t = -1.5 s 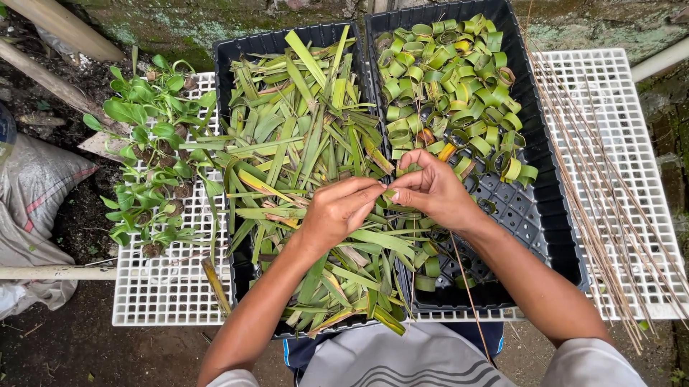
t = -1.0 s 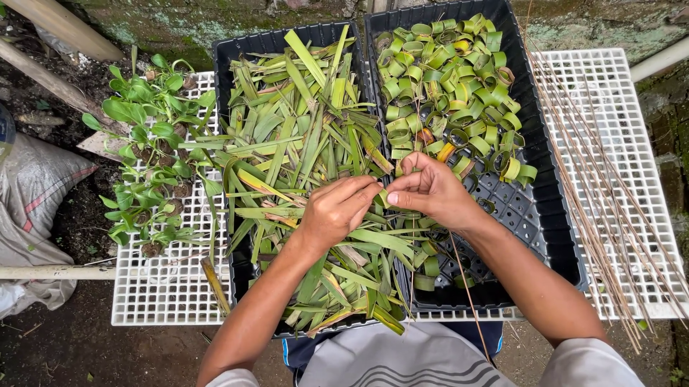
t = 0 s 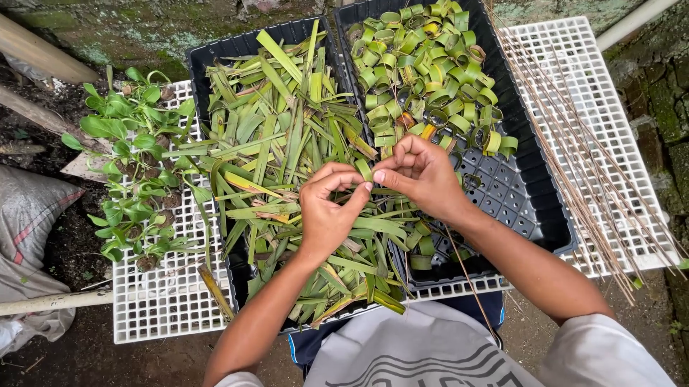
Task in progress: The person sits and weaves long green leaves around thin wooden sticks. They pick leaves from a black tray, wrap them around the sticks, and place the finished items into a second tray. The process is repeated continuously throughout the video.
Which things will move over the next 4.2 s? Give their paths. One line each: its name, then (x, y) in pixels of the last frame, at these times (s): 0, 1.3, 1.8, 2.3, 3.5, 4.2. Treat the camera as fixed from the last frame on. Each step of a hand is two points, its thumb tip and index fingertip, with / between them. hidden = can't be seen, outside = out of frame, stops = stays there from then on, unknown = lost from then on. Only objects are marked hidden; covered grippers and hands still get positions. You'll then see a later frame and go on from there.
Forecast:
small rolled green leaf ring: (365, 172) (356, 167) (226, 140) (312, 156) (359, 177) (361, 185)
thin wooden stick: (447, 228) (431, 205) (459, 194) (490, 220) (521, 199) (523, 196)
left hand: (368, 183)/(366, 184) (354, 178)/(354, 175) (232, 150)/(226, 150) (317, 163)/(315, 166) (365, 193)/(366, 180) (363, 191)/(368, 184)
right hand: (375, 176)/(395, 163) (416, 175)/(420, 164) (507, 204)/(493, 193) (458, 228)/(450, 206) (381, 186)/(373, 187) (380, 192)/(378, 196)

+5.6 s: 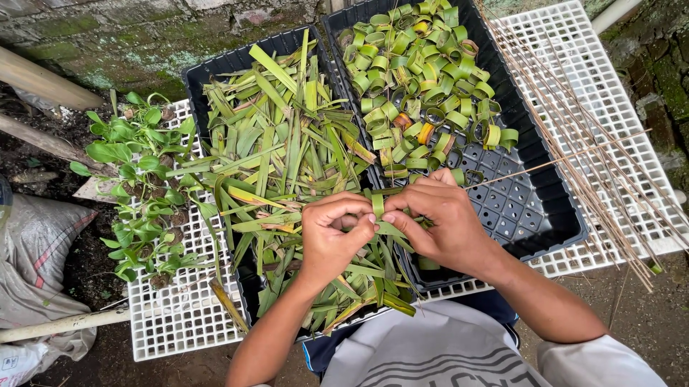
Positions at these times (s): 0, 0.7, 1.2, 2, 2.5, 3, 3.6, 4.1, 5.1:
small rolled green leaf ring: (378, 204) (382, 204) (380, 202) (382, 199) (381, 207) (384, 198) (387, 206) (387, 206) (393, 230)
thin wooden stick: (519, 173) (521, 174) (518, 170) (535, 183) (534, 179) (531, 173) (531, 169) (543, 171) (551, 213)
left hand: (374, 215)/(375, 217) (377, 213)/(378, 217) (374, 212)/(379, 216) (377, 212)/(381, 205) (377, 210)/(382, 208) (380, 211)/(387, 199) (385, 219)/(393, 205) (384, 217)/(392, 202) (389, 243)/(395, 236)
right hand: (383, 210)/(380, 215) (391, 208)/(386, 214) (389, 204)/(384, 211) (396, 199)/(401, 211) (390, 203)/(397, 214) (394, 202)/(393, 205) (396, 207)/(397, 211) (397, 206)/(403, 213) (423, 227)/(410, 229)

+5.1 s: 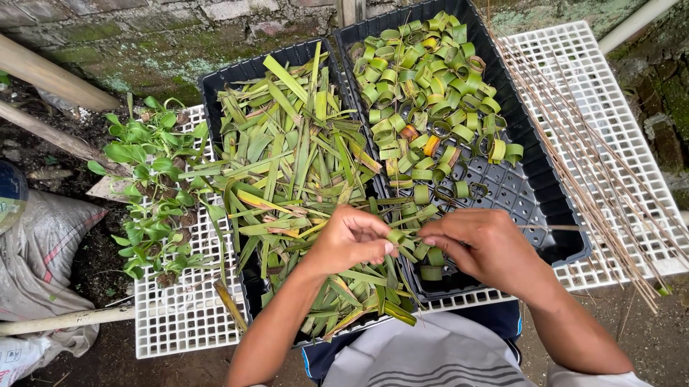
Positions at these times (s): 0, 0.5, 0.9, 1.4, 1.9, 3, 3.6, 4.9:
small rolled green leaf ring: (396, 238) (391, 212) hidden hidden hidden hidden hidden hidden
thin wooden stick: (551, 227) (549, 224) (572, 230) (557, 189) (554, 228) (480, 166) (466, 167) (466, 167)
leaf strip with an orange-brown edge: hidden hidden hidden hidden hidden hidden (373, 157) (380, 228)
left hand: (392, 250)/(398, 243) (388, 220)/(396, 219) (398, 217)/(398, 222) (421, 245)/(416, 232) (381, 221)/(390, 232) (316, 146)/(317, 135) (374, 197)/(373, 202) (369, 216)/(374, 201)
right hand: (425, 236)/(413, 237) (428, 224)/(425, 229) (471, 225)/(478, 226) (490, 240)/(449, 230) (465, 229)/(454, 211) (488, 190)/(484, 165) (462, 203)/(460, 178) (382, 243)/(394, 238)

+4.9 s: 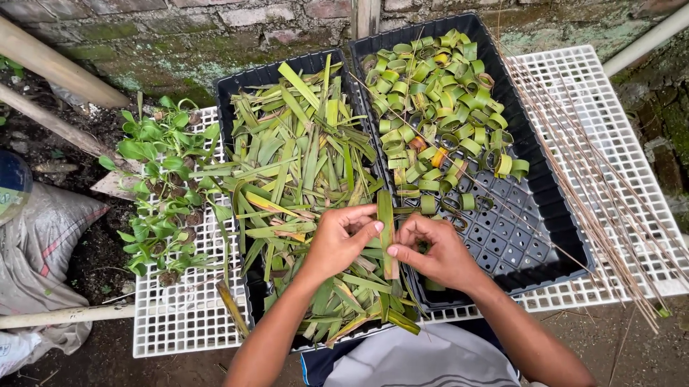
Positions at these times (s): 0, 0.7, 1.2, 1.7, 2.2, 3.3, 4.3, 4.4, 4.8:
leaf strip with an orange-brown edge: (386, 234) (363, 233) stops
handful of green leaf strips: (310, 99) (313, 84) (292, 95) (270, 91) (305, 192) hidden hidden hidden hidden
leaf strip with a pointed brown tip: hidden hidden hidden hidden hidden (328, 170) (381, 213) (375, 227) (378, 236)
left hand: (378, 222)/(384, 207) (349, 102)/(338, 95) (307, 120)/(315, 96) (250, 95)/(240, 68) (236, 264)/(243, 219) (331, 206)/(332, 203) (361, 214)/(339, 162) (381, 230)/(381, 213) (385, 229)/(387, 231)
right hand: (390, 249)/(402, 244) (412, 246)/(418, 244) (417, 249)/(420, 245) (414, 252)/(416, 247) (415, 254)/(419, 249) (416, 250)/(417, 245) (386, 223)/(387, 228) (378, 237)/(386, 246) (405, 212)/(400, 207)

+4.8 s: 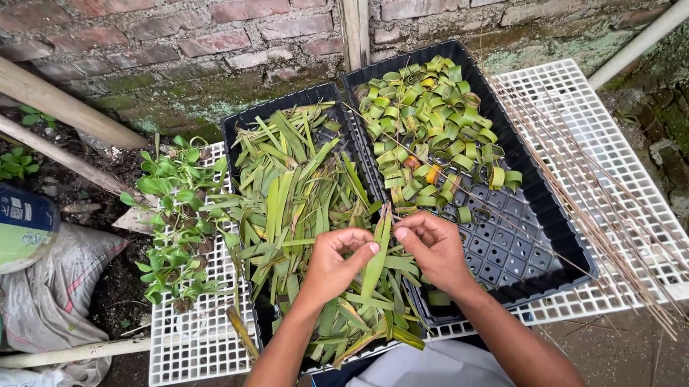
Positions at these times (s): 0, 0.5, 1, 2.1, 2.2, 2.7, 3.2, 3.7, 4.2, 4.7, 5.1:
leaf strip with an orange-brown edge: (363, 252) (363, 252) (363, 252) (363, 252) (363, 252) (322, 254) (301, 223) (282, 196) (338, 243) hidden hidden
leaf strip with a pointed brown tip: (377, 254) (304, 215) (360, 239) (251, 172) stops
wide light green leaf strip: hidden hidden hidden hidden hidden hidden hidden (284, 163) (349, 204) (369, 234) (361, 225)
left hand: (378, 245)/(379, 247) (301, 211)/(302, 208) (351, 242)/(358, 247) (319, 220)/(299, 195) (326, 222)/(313, 199) (321, 231)/(324, 223) (292, 197)/(277, 194) (278, 163)/(281, 162) (339, 204)/(339, 191) (360, 217)/(364, 207) (353, 213)/(356, 202)
right hand: (397, 228)/(393, 224) (500, 191)/(496, 188) (392, 235)/(385, 223) (362, 238)/(367, 220) (364, 235)/(367, 222) (375, 242)/(370, 234) (375, 270)/(363, 256) (383, 275)/(375, 262) (366, 241)/(371, 210) (377, 245)/(383, 230) (377, 256)/(368, 244)

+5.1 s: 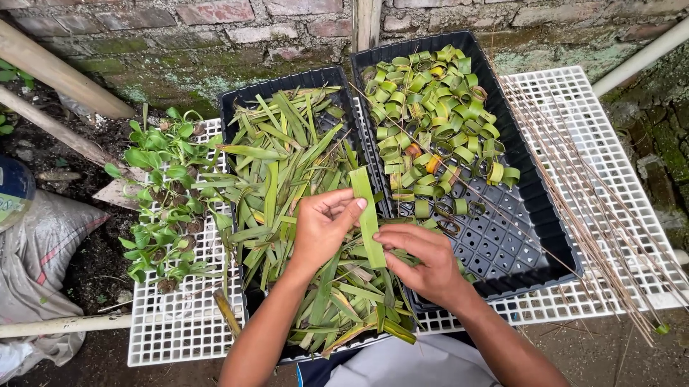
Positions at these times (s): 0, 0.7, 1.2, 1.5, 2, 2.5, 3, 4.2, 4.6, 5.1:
thin wooden stick: (470, 186) (470, 186) (470, 186) (470, 186) (470, 186) (470, 186) (470, 186) (471, 190) (492, 241) (511, 271)
wide light green leaf strip: (367, 217) (381, 208) (387, 220) (392, 227) (388, 232) (385, 220) (376, 234) (294, 251) (209, 168) (332, 187)
left hand: (359, 204)/(363, 193) (376, 213)/(380, 197) (370, 213)/(388, 210) (372, 222)/(391, 222) (376, 229)/(393, 230) (387, 235)/(388, 226) (378, 245)/(379, 237) (308, 261)/(304, 248) (223, 176)/(221, 169) (340, 197)/(339, 188)
right hand: (381, 250)/(374, 237) (390, 231)/(397, 199) (388, 231)/(397, 188) (390, 236)/(400, 188) (401, 244)/(399, 204) (390, 231)/(398, 204) (378, 253)/(394, 246) (481, 210)/(485, 183) (515, 251)/(503, 245) (436, 276)/(427, 263)

